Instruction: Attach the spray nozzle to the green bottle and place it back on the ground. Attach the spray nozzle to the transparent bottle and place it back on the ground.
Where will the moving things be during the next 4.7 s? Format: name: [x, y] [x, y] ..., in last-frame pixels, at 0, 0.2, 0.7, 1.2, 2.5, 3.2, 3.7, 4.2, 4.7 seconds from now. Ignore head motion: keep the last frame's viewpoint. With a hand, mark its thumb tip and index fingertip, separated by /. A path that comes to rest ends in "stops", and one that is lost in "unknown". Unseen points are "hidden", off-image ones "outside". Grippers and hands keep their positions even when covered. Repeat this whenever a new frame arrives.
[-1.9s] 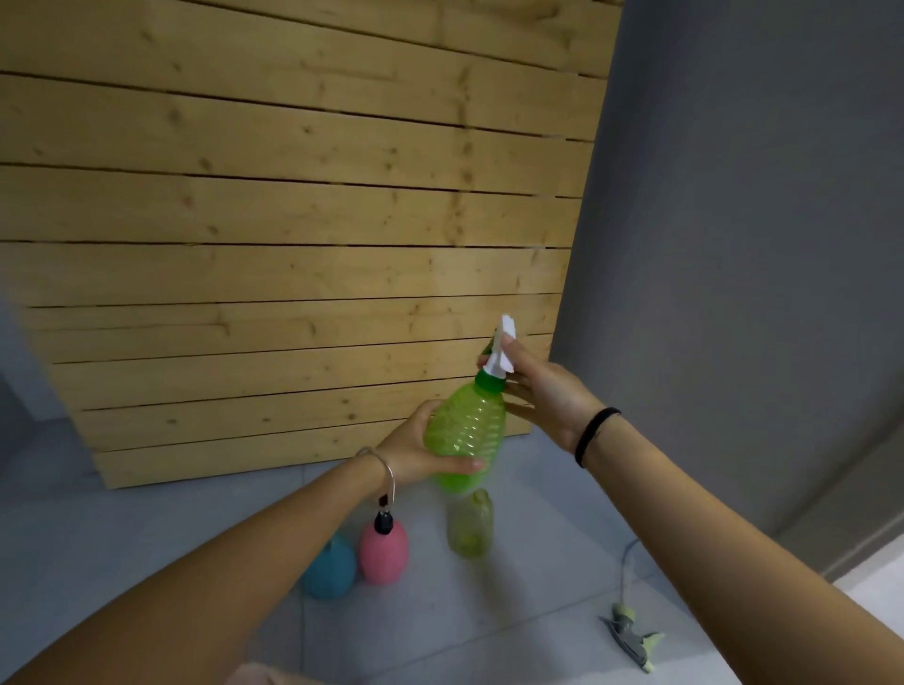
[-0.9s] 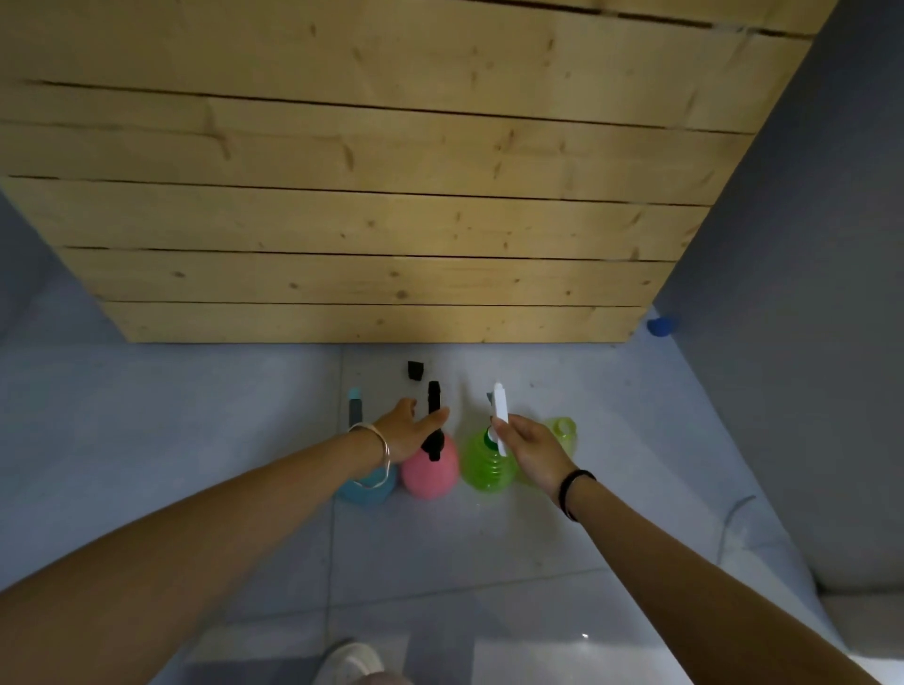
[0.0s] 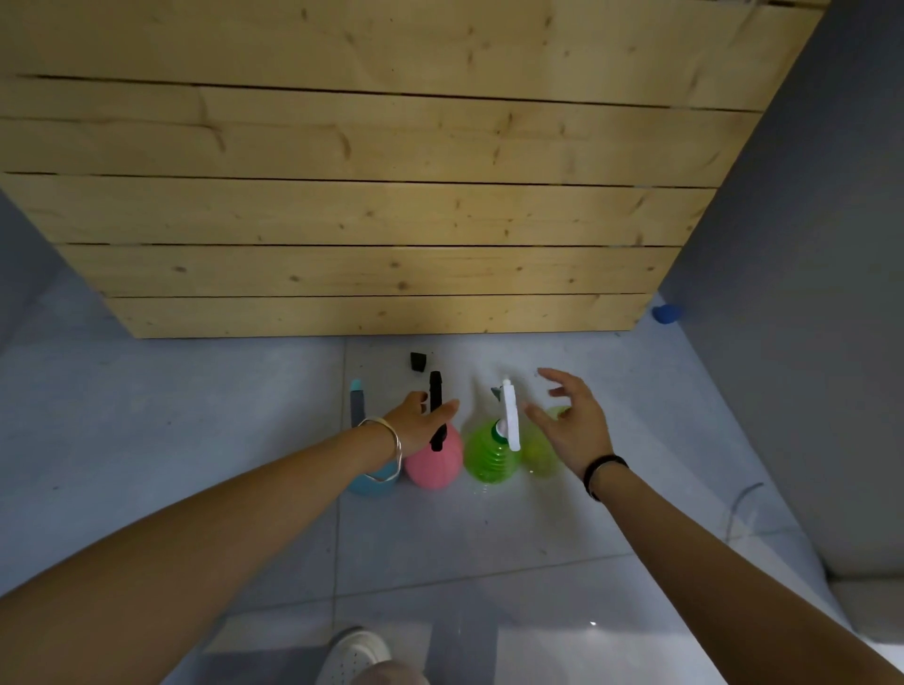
transparent yellowish bottle: [541, 445] [541, 445] [614, 421] [742, 488] [702, 457] [596, 449] [515, 416] [651, 457] [794, 512]
gray and pale green spray nozzle with tube: [736, 508] [736, 508] [736, 508] [736, 508] [884, 485] outside outside outside outside
left hand: [453, 400]/[428, 400] [457, 399]/[428, 399] [511, 354]/[460, 347] [771, 531]/[726, 434] [745, 493]/[697, 415] [639, 505]/[602, 372] [565, 457]/[516, 342] [675, 531]/[657, 368] [821, 585]/[809, 391]
right hand: [525, 402]/[538, 372] [555, 418]/[566, 390] [637, 390]/[643, 379] [820, 468]/[814, 447] outside/[853, 453] outside outside outside outside

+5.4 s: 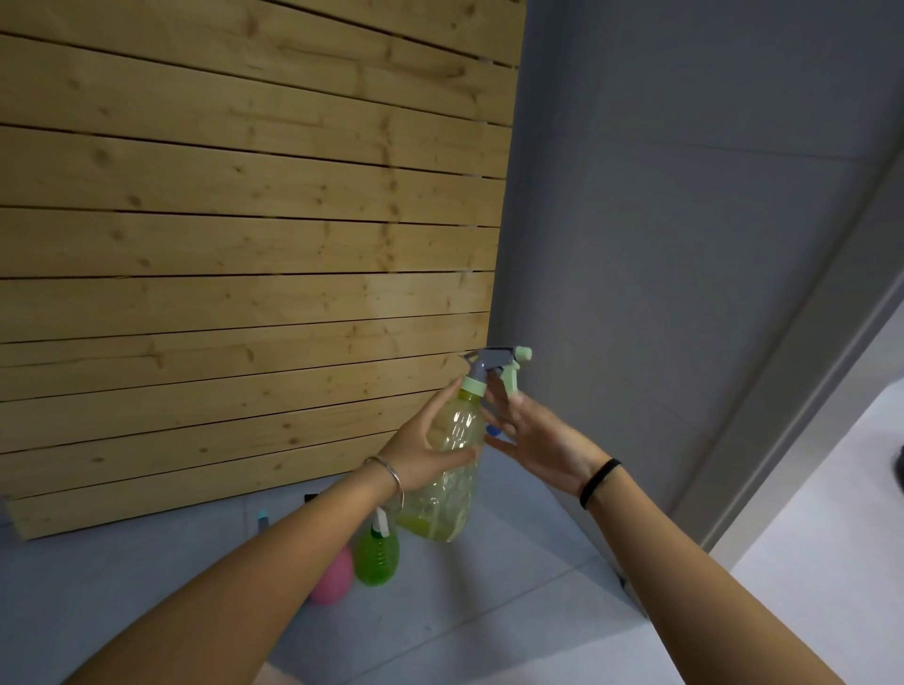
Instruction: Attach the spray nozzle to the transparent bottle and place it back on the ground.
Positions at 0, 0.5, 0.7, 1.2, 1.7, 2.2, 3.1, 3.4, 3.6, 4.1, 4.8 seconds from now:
transparent yellowish bottle: [445, 469] [458, 466] [460, 462] [470, 443] [486, 418] [484, 442] [476, 446] [465, 445] [459, 446] [459, 455] [450, 452]
gray and pale green spray nozzle with tube: [494, 366] [501, 359] [501, 355] [529, 345] [563, 348] [544, 342] [521, 344] [508, 343] [504, 345] [489, 346] [476, 347]
left hand: [477, 453]/[466, 375] [498, 458]/[438, 358] [504, 451]/[432, 360] [476, 389]/[469, 399] [491, 421]/[467, 400] [499, 418]/[498, 429] [485, 406]/[497, 430] [481, 407]/[491, 422] [485, 411]/[485, 416] [490, 421]/[488, 425] [473, 415]/[468, 418]
right hand: [497, 390]/[477, 375] [475, 382]/[481, 379] [476, 376]/[478, 374] [502, 364]/[490, 367] [529, 352]/[512, 351] [515, 354]/[501, 357] [503, 357]/[484, 361] [492, 361]/[474, 364] [490, 362]/[472, 364] [479, 365]/[463, 367] [464, 368]/[452, 369]

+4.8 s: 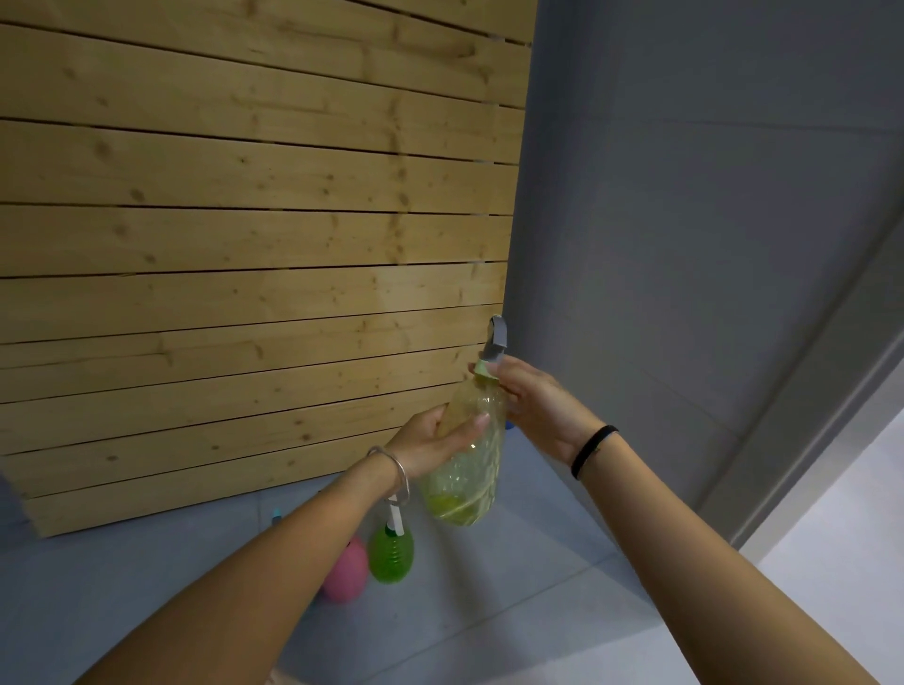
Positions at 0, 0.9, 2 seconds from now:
transparent yellowish bottle: [468, 453] [445, 506] [429, 518]
gray and pale green spray nozzle with tube: [494, 343] [456, 461] [434, 478]
left hand: [492, 415]/[486, 417] [403, 478]/[382, 467] [397, 494]/[383, 475]
right hand: [482, 365]/[468, 366] [450, 469]/[452, 486] [430, 488]/[437, 499]

